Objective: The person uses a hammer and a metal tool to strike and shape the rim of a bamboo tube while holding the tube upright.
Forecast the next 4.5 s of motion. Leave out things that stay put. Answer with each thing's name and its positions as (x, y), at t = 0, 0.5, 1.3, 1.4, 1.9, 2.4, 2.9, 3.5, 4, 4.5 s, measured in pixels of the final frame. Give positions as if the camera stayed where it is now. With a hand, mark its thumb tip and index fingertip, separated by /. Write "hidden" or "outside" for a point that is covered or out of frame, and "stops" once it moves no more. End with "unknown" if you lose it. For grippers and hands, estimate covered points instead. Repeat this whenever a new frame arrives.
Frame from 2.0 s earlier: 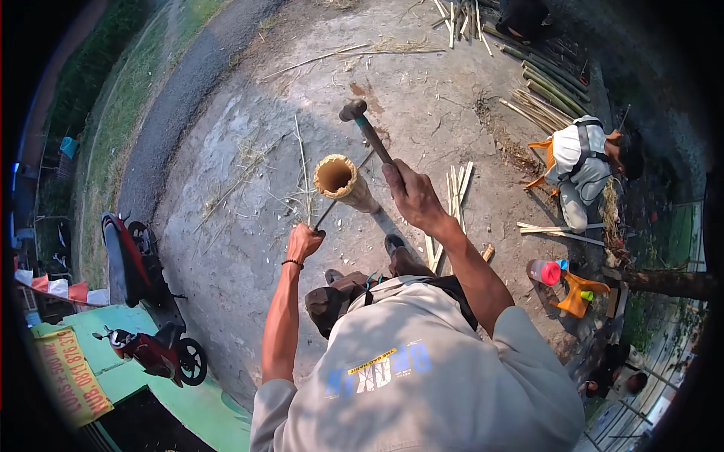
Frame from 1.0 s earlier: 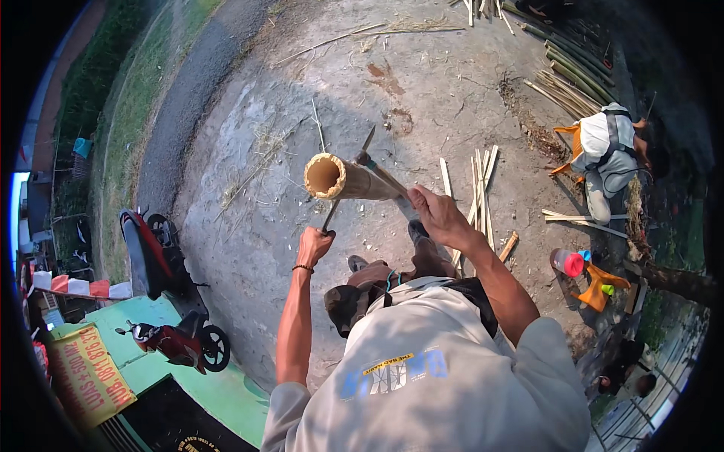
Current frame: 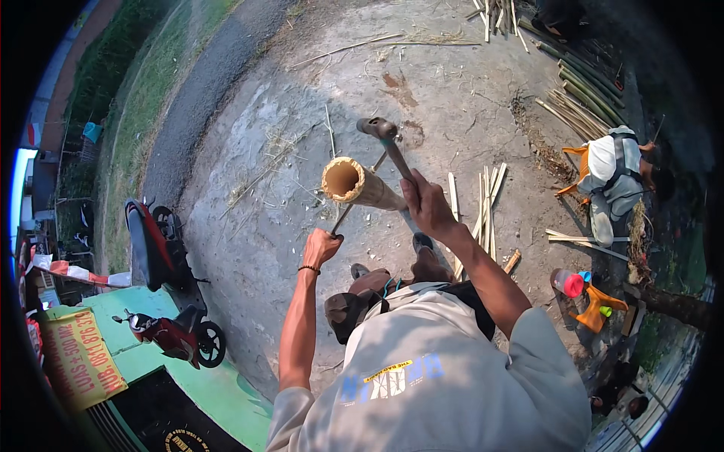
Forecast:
hammer with wooden handle: (396, 157) (443, 146) (394, 167) (402, 144) (420, 140) (413, 164) (404, 205) (396, 178) (407, 183) (431, 200)
machete: (352, 205) (356, 204) (355, 206) (357, 204) (350, 199) (363, 208) (389, 194) (390, 199) (385, 204) (381, 202)
thick bamboo tube: (362, 189) (362, 189) (362, 189) (362, 189) (356, 183) (363, 189) (391, 169) (384, 182) (378, 188) (374, 184)
left hand: (337, 234)/(325, 239) (340, 233)/(329, 238) (335, 232)/(324, 238) (337, 233)/(326, 238) (329, 227)/(319, 232) (347, 235)/(339, 238) (382, 221)/(378, 219) (384, 226)/(381, 223) (379, 231)/(378, 228) (375, 232)/(373, 229)
right hand: (403, 181)/(407, 180) (423, 173)/(419, 175) (405, 182)/(414, 193) (410, 166)/(420, 176) (427, 166)/(431, 182) (418, 174)/(423, 187) (409, 213)/(418, 226) (407, 198)/(415, 218) (408, 212)/(418, 225) (417, 227)/(413, 239)

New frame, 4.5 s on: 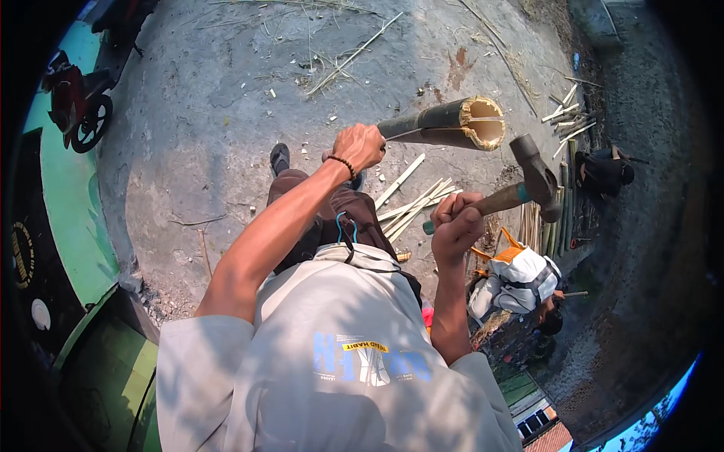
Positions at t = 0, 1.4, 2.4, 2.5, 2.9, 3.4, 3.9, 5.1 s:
hammer with wooden handle: (503, 200) (636, 225) (546, 91) (581, 109) (475, 135) (430, 173) (521, 213) hidden
machete: (407, 133) (379, 105) (369, 90) (369, 92) (389, 123) (411, 137) (407, 131) (377, 97)
thick bamboo tube: (443, 124) (424, 105) (415, 83) (415, 85) (437, 126) (464, 136) (455, 129) (441, 125)
left hand: (375, 149)/(373, 144) (338, 105)/(323, 100) (329, 94)/(315, 88) (330, 96)/(315, 90) (349, 118)/(337, 113) (389, 148)/(384, 143) (375, 139)/(368, 136) (347, 105)/(329, 98)
right hand: (475, 205)/(447, 204) (613, 221)/(584, 194) (536, 106)/(511, 115) (560, 115)/(534, 119) (469, 149)/(453, 160) (423, 181)/(419, 194) (497, 224)/(479, 222) (320, 258)/(315, 264)

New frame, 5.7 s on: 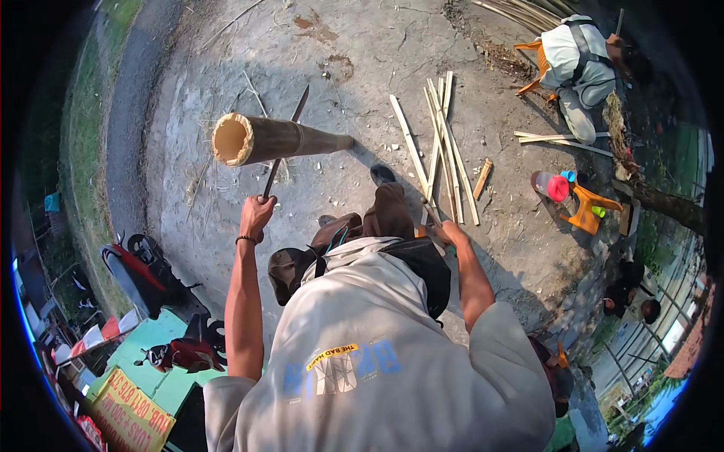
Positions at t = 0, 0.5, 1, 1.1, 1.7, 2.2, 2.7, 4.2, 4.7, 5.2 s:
hammer with wooden handle: (436, 219) (415, 134) (350, 144) (347, 148) (333, 147) (334, 140) (361, 174) (312, 122) (367, 127) (347, 164)
machete: (277, 162) (307, 198) (322, 194) (323, 193) (328, 185) (312, 168) (299, 183) (284, 170) (278, 162) (288, 146)
thick bamboo tube: (275, 139) (309, 161) (331, 177) (332, 177) (325, 165) (313, 147) (320, 161) (290, 145) (288, 134) (283, 112)
left hand: (273, 195)/(265, 207) (309, 211)/(306, 227) (320, 219)/(317, 228) (324, 219)/(320, 228) (333, 207)/(331, 213) (300, 195)/(296, 201) (281, 205)/(273, 209) (270, 196)/(258, 203) (267, 188)/(259, 193) (291, 169)/(287, 170)
right hand: (431, 224)/(439, 232) (410, 142)/(415, 158) (335, 175)/(357, 168) (334, 180)/(353, 177) (311, 181)/(333, 171) (338, 162)/(351, 162) (366, 188)/(381, 186) (318, 144)/(336, 150) (370, 145)/(379, 154) (358, 184)/(375, 186)

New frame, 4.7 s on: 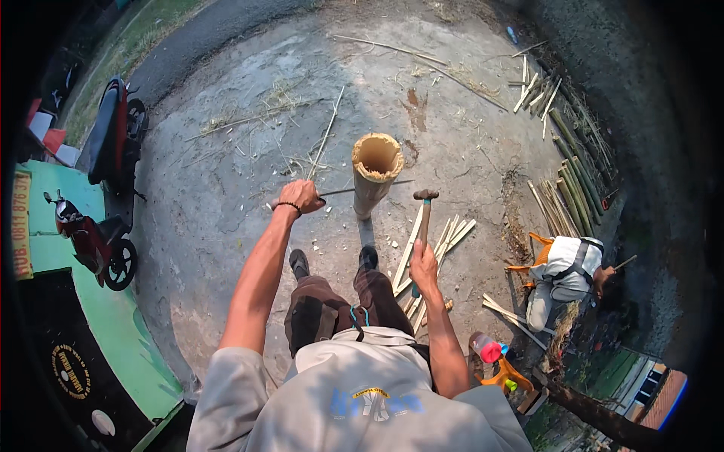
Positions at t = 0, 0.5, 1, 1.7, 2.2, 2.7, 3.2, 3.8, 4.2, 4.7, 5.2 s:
hammer with wooden handle: (424, 226) (402, 241) (445, 203) (384, 220) (366, 214) (380, 207) (364, 229) (409, 279) (415, 239) (436, 149) (431, 138)
machete: (345, 190) (359, 186) (362, 192) (358, 198) (346, 200) (347, 205) (348, 212) (338, 208) (349, 214) (380, 219) (383, 176)
thick bamboo tube: (372, 180) (381, 161) (397, 168) (394, 167) (379, 168) (378, 178) (387, 179) (348, 187) (354, 184) (389, 180) (381, 184)
left hand: (319, 199)/(307, 196) (347, 203)/(339, 200) (346, 205)/(340, 202) (346, 213)/(338, 211) (341, 230)/(332, 229) (334, 224)/(326, 224) (337, 229)/(328, 228) (320, 232)/(311, 233) (347, 238)/(341, 248) (382, 245)/(369, 243) (378, 195)/(376, 128)
right hand: (417, 239)/(414, 249) (400, 261)/(404, 270) (415, 221)/(406, 222) (383, 233)/(389, 242) (369, 233)/(373, 251) (378, 234)/(377, 254) (364, 247)/(370, 254) (408, 292)/(419, 297) (408, 251)/(411, 261) (409, 170)/(428, 175) (406, 155)/(415, 159)

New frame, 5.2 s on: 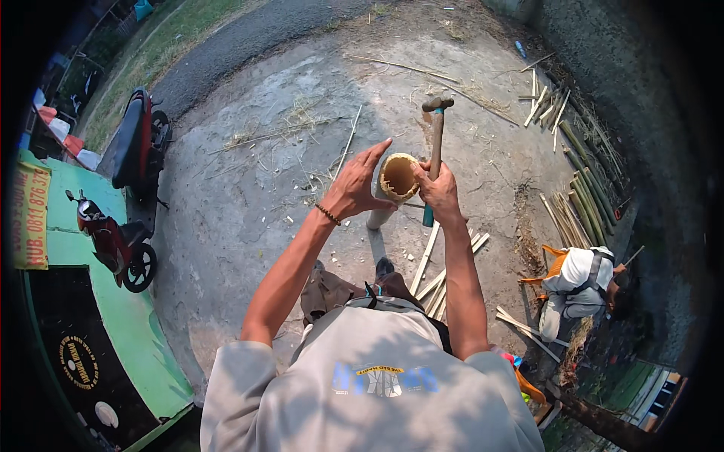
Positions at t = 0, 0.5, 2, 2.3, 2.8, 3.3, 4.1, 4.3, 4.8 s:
hammer with wooden handle: (437, 146) (472, 177) (439, 157) (401, 208) (404, 203) (416, 184) (455, 163) (431, 187) (431, 164)
thick bamboo tube: (393, 189) (366, 188) (364, 178) (366, 178) (356, 172) (351, 172) (368, 178) (372, 179) (389, 183)
left hand: (390, 198)/(387, 138) (369, 192)/(358, 142) (369, 189)/(353, 142) (366, 172)/(350, 125) (361, 179)/(343, 135) (353, 178)/(336, 134) (384, 184)/(360, 138) (394, 170)/(346, 138) (386, 194)/(383, 130)
right hand: (414, 162)/(423, 166) (438, 194)/(437, 196) (424, 181)/(423, 198) (398, 216)/(400, 223) (400, 213)/(402, 228) (410, 200)/(409, 220) (443, 177)/(437, 200) (414, 201)/(415, 216) (407, 188)/(416, 189)

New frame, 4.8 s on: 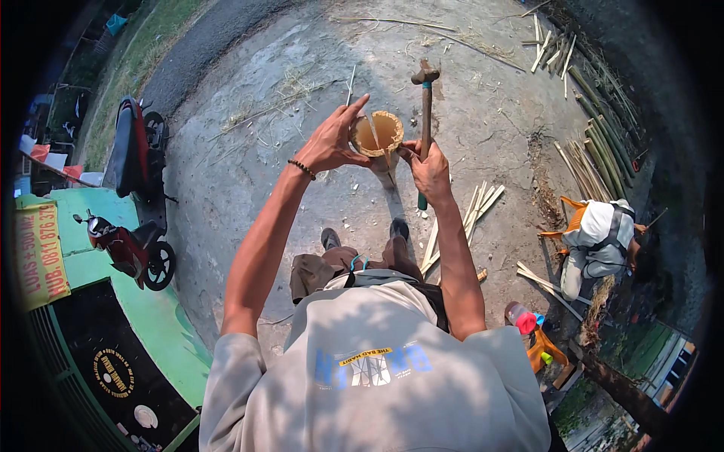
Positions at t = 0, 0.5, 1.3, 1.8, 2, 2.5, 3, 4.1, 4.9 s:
hammer with wooden handle: (427, 119) (421, 103) (418, 149) (446, 195) (436, 144) (414, 115) (417, 118) (420, 118) (418, 157)
thick bamboo tube: (380, 145) (382, 135) (375, 132) (380, 128) (354, 128) (372, 125) (378, 127) (359, 125) (365, 120)
left hand: (376, 158)/(364, 89) (381, 158)/(364, 98) (391, 139)/(362, 89) (395, 129)/(363, 85) (368, 127)/(331, 86) (392, 134)/(355, 89) (393, 138)/(363, 93) (367, 137)/(343, 89) (375, 129)/(350, 83)
right hand: (402, 147)/(413, 147) (409, 119)/(408, 124) (417, 162)/(422, 157) (446, 199)/(452, 203) (434, 163)/(439, 165) (413, 131)/(422, 138) (414, 136)/(419, 149) (407, 132)/(405, 145) (411, 164)/(412, 180)

